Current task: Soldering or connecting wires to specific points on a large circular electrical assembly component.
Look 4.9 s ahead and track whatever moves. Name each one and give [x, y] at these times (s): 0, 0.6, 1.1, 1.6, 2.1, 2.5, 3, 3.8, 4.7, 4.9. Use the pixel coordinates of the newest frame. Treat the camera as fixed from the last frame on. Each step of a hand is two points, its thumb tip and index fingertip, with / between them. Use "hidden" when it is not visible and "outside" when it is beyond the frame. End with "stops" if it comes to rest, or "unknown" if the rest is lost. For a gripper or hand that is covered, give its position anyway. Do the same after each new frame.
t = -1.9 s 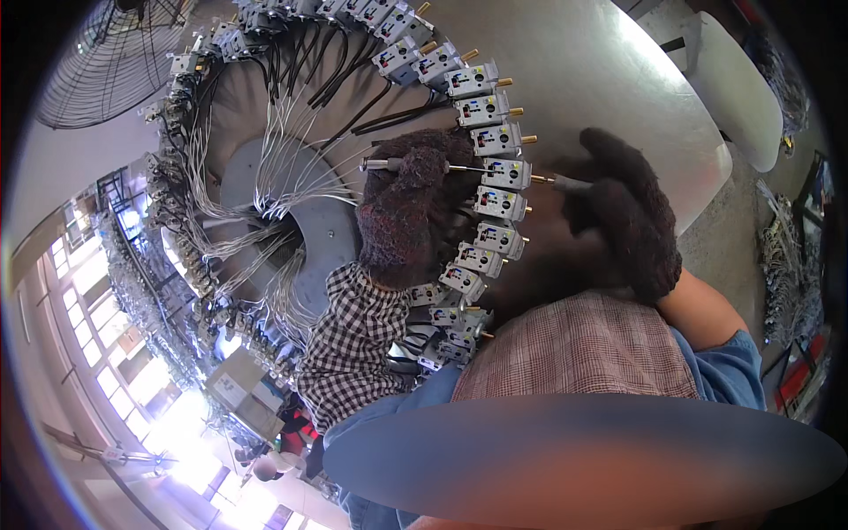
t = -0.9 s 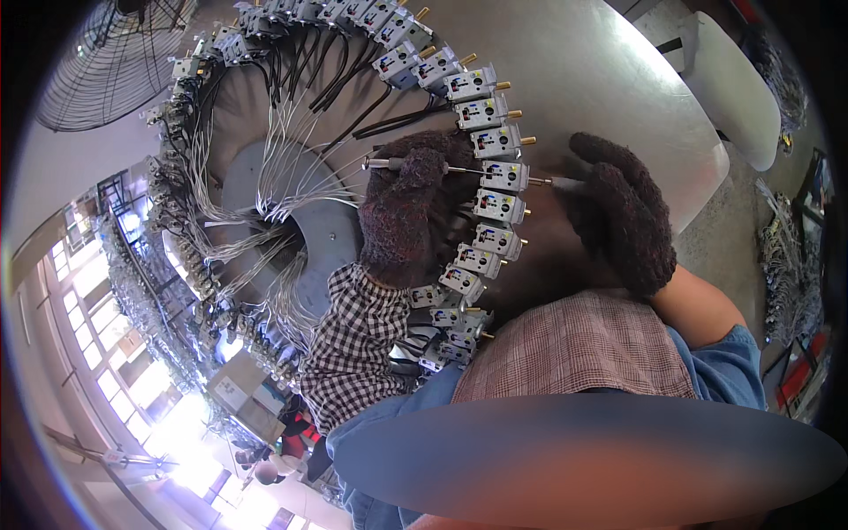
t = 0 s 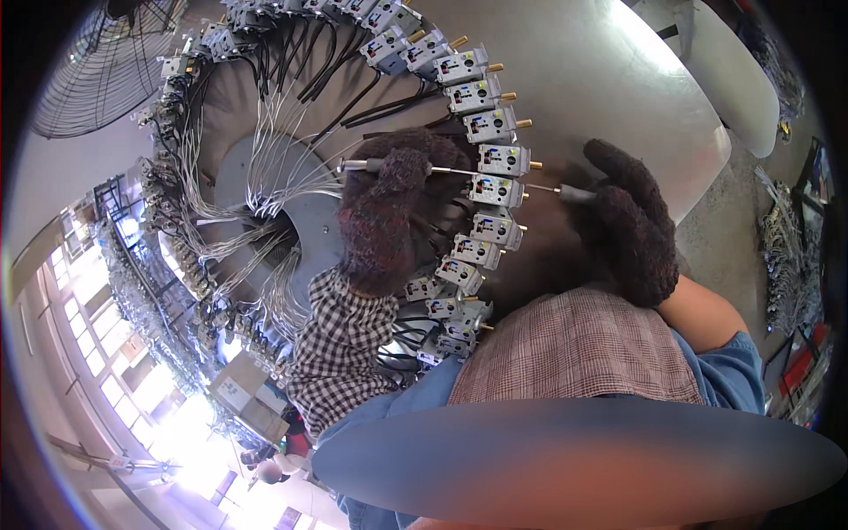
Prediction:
gray-handled screwdriver: [574, 193] [556, 202] [554, 199] [556, 197] [554, 197] [552, 196] [548, 192] [553, 195] stops
right hand: [594, 204]/[595, 159] [573, 218]/[569, 173] [571, 225]/[565, 183] [584, 209]/[565, 168] [567, 230]/[570, 175] [567, 223]/[569, 168] [565, 233]/[554, 183] [569, 223]/[570, 175] [582, 191]/[563, 164] [581, 188]/[561, 161]

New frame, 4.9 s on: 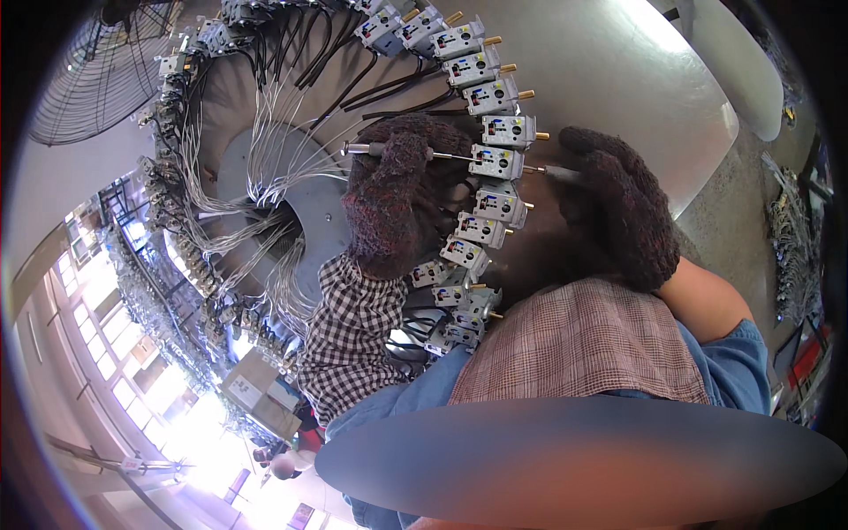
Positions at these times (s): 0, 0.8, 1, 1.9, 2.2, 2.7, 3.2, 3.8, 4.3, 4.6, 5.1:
slim screwdriver with silver end cap: [400, 151] [400, 199] [400, 199] [401, 190] [397, 186] [398, 185] [396, 188] [396, 182] [403, 179] [404, 176] [403, 172]
gray-handled screwdriver: [562, 174] [570, 210] [564, 213] [556, 207] [553, 196] [552, 201] [549, 199] [549, 201] [555, 197] stops
metal thermostat with brass shaft: [500, 205] [499, 207] [495, 202] [494, 192] [488, 186] [489, 190] [485, 190] [486, 190] [495, 189] stops
left hand: [410, 132]/[446, 125] [405, 189]/[439, 180] [402, 190]/[434, 176] [416, 181]/[443, 169] [409, 175]/[438, 162] [412, 170]/[432, 157] [397, 172]/[432, 161] [398, 166]/[441, 160] [416, 162]/[448, 155] [420, 159]/[454, 151] [412, 155]/[452, 148]
right hand: [588, 166]/[565, 140] [599, 213]/[584, 169] [590, 217]/[576, 172] [575, 218]/[568, 168] [584, 207]/[570, 162] [570, 231]/[560, 190] [560, 228]/[566, 173] [570, 224]/[571, 167] [571, 223]/[569, 179] [569, 222]/[574, 174] [582, 204]/[571, 151]

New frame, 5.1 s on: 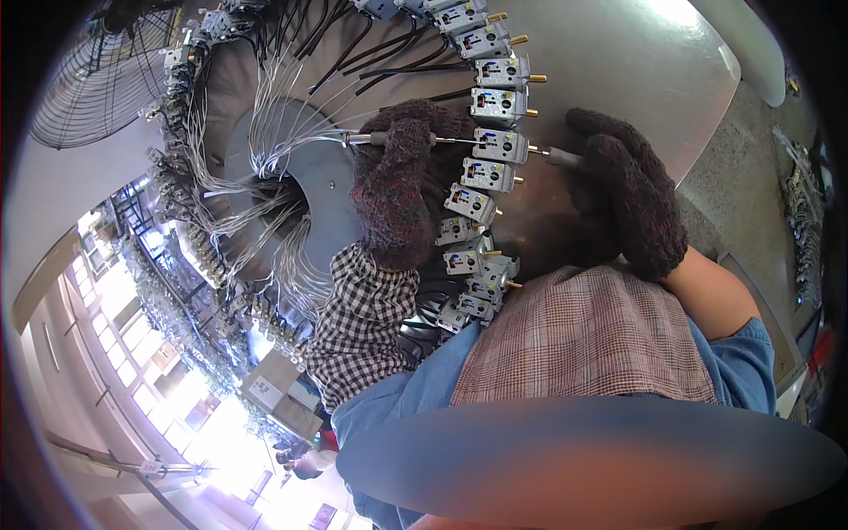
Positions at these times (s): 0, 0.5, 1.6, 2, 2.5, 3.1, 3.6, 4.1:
slim screwdriver with silver end cap: [404, 139] [404, 138] [386, 161] [390, 155] [372, 108] [336, 41] [370, 75] [359, 55]
gray-handled screwdriver: [564, 158] [565, 156] [583, 162] [548, 141] [499, 48] outside outside [537, 34]
metal thermostat with brass shaft: [501, 146] [501, 145] outside stops
metal thermostat with brass shaft: [488, 175] [488, 175] [488, 176] [480, 168] [462, 111] [424, 14] [440, 29] [445, 31]
left hand: [411, 120]/[452, 115] [414, 118]/[456, 115] [391, 143]/[423, 134] [397, 143]/[421, 137] [364, 102]/[391, 90] [348, 27]/[366, 15] [370, 49]/[422, 42] [353, 33]/[394, 29]
right hand: [591, 166]/[576, 116] [591, 169]/[580, 113] [620, 157]/[588, 137] [580, 140]/[537, 111] [532, 38]/[483, 32] outside outside [566, 18]/[544, 13]

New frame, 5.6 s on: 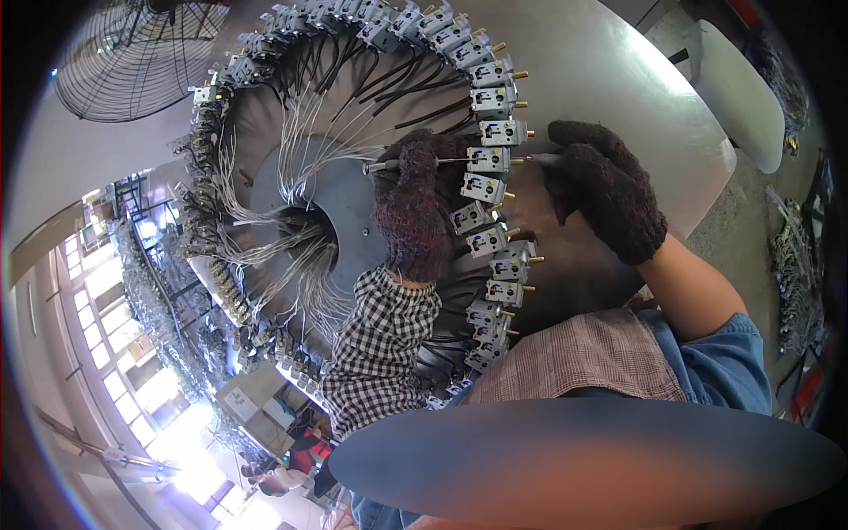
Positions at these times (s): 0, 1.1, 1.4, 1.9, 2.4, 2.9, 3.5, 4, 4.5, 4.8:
slim screwdriver with silver end cap: [413, 163] [413, 165] [412, 165] [416, 165] [412, 164] [411, 165] [412, 166] [412, 164] [400, 184] [408, 184]
gray-handled screwdriver: [545, 159] [545, 164] [547, 162] [550, 163] [548, 160] [548, 161] [551, 161] [551, 160] [564, 192] [547, 204]
left hand: [427, 147]/[441, 141] [406, 145]/[434, 141] [423, 143]/[454, 143] [425, 143]/[450, 141] [416, 146]/[442, 143] [416, 143]/[447, 140] [424, 149]/[434, 139] [423, 146]/[438, 139] [382, 185]/[402, 167] [417, 168]/[438, 158]
right hand: [574, 147]/[551, 135] [572, 155]/[550, 145] [578, 140]/[556, 133] [585, 132]/[564, 124] [577, 133]/[553, 131] [574, 149]/[555, 134] [578, 143]/[557, 134] [577, 144]/[554, 131] [593, 181]/[578, 156] [572, 215]/[567, 170]

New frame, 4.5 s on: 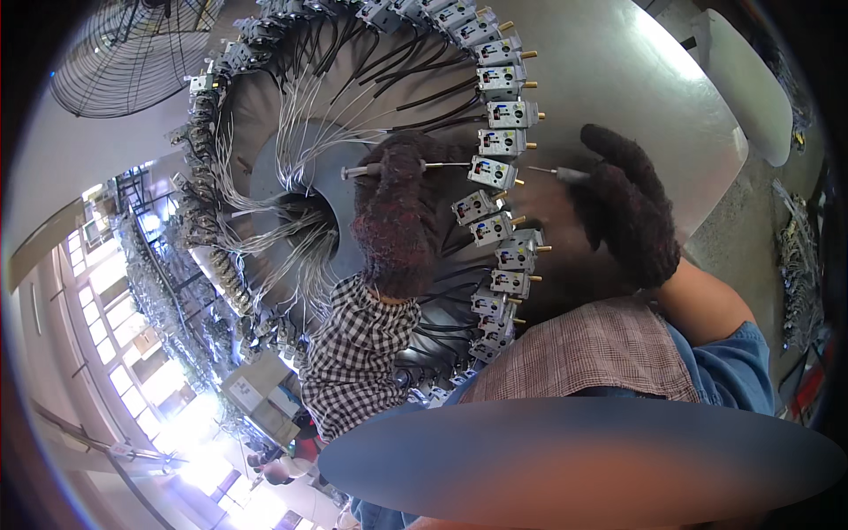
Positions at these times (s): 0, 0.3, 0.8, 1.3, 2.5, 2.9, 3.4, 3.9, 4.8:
slim screwdriver with silver end cap: [400, 167] [408, 165] [410, 163] [409, 156] [413, 151] [413, 150] [412, 148] [410, 149] [404, 173]
gray-handled screwdriver: [571, 175] [553, 187] [547, 194] [547, 187] [550, 182] [551, 182] [553, 180] [550, 182] [590, 4]
left hand: [381, 167]/[402, 149] [417, 149]/[440, 139] [409, 146]/[449, 140] [413, 139]/[443, 134] [418, 136]/[445, 133] [417, 135]/[444, 130] [417, 132]/[442, 125] [420, 135]/[438, 126] [407, 158]/[433, 148]
right hand: [602, 164]/[585, 138] [579, 198]/[575, 153] [579, 198]/[565, 167] [571, 192]/[561, 159] [588, 160]/[568, 145] [580, 191]/[577, 144] [584, 174]/[568, 148] [579, 176]/[570, 148] [610, 27]/[586, 9]

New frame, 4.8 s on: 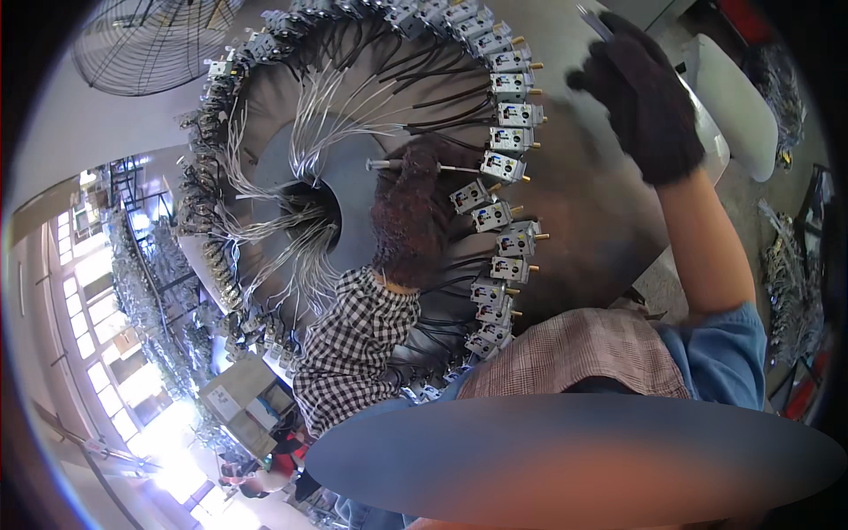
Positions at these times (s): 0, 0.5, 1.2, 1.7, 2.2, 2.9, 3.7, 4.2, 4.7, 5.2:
slim screwdriver with silver end cap: [419, 166] [429, 177] [442, 170] [411, 170] [374, 238] [413, 224] [424, 211] [422, 210] [427, 218] [431, 221]
gray-handled screwdriver: [596, 25] [453, 33] [295, 91] [525, 5] [562, 104] [563, 137] [529, 122] [562, 174] [547, 181] [549, 176]
metal thermostat with brass shaft: [470, 197] [470, 197] [470, 197] [470, 197] [470, 197] [470, 197] [489, 195] [492, 195] stops
metal thermostat with brass shaft: hidden [449, 14] [345, 33] [316, 75] [316, 75] [316, 75] [316, 75] hidden hidden hidden
left hand: [424, 150]/[447, 145] [433, 161]/[463, 165] [448, 162]/[471, 160] [428, 164]/[440, 161] [378, 228]/[382, 210] [412, 213]/[436, 202] [428, 198]/[448, 185] [417, 197]/[434, 185] [418, 206]/[446, 191] [413, 209]/[451, 198]
right hand: [613, 46]/[592, 31] outside [300, 95]/[287, 88] [551, 9]/outside [601, 107]/[567, 95] [594, 148]/[563, 126] [559, 122]/[532, 107] [592, 163]/[569, 153] [567, 167]/[548, 163] [562, 153]/[547, 135]

